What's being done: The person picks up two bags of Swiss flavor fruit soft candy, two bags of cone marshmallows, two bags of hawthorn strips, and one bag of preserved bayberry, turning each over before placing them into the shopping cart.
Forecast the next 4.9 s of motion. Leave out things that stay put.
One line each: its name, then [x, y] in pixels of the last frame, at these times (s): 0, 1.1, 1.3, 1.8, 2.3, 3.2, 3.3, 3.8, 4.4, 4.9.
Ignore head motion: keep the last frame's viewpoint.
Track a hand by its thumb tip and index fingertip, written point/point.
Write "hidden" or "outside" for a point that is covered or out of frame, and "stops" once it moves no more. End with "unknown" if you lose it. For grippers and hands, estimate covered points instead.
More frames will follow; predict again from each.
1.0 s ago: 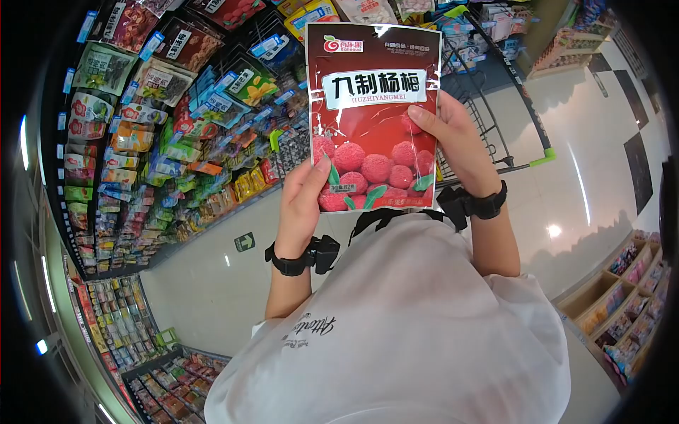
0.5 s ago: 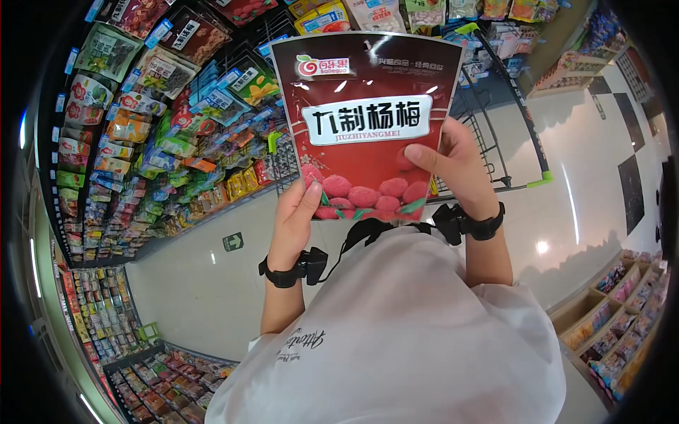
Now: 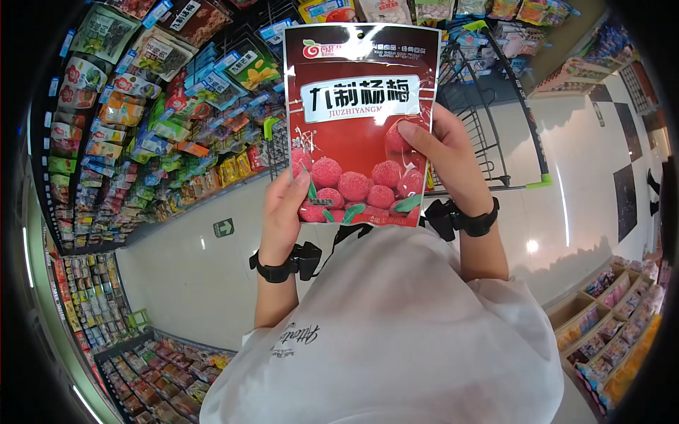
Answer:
red bag of preserved bayberry: [361, 127] [317, 130] [317, 127] [336, 141] [341, 153] [341, 129] [336, 131] [290, 170] [318, 156] [310, 170]
left hand: [300, 173]/[317, 158] [339, 191]/[342, 174] [343, 186]/[349, 174] [358, 222]/[336, 145] [355, 192]/[333, 145] [355, 180]/[289, 124] [349, 176]/[274, 128] [343, 184]/[299, 140] [292, 184]/[291, 166] [276, 200]/[276, 179]
right hand: [407, 127]/[396, 113] [332, 190]/[377, 93] [325, 196]/[368, 94] [326, 187]/[346, 112] [337, 169]/[343, 129] [332, 177]/[329, 139] [329, 187]/[326, 146] [313, 193]/[287, 152] [342, 163]/[338, 149] [337, 187]/[331, 159]

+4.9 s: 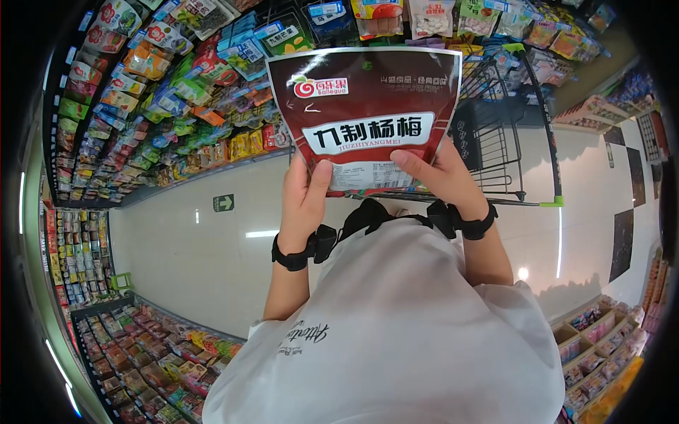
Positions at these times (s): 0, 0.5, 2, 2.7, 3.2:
red bag of preserved bayberry: [367, 136] [385, 141] [398, 119] [395, 136] [368, 139]
left hand: [324, 160]/[325, 140] [353, 166]/[353, 138] [397, 152]/[382, 111] [413, 173]/[371, 110] [377, 205]/[382, 161]
right hand: [395, 156]/[391, 129] [415, 135]/[405, 133] [422, 131]/[418, 105] [423, 134]/[405, 123] [372, 162]/[393, 136]

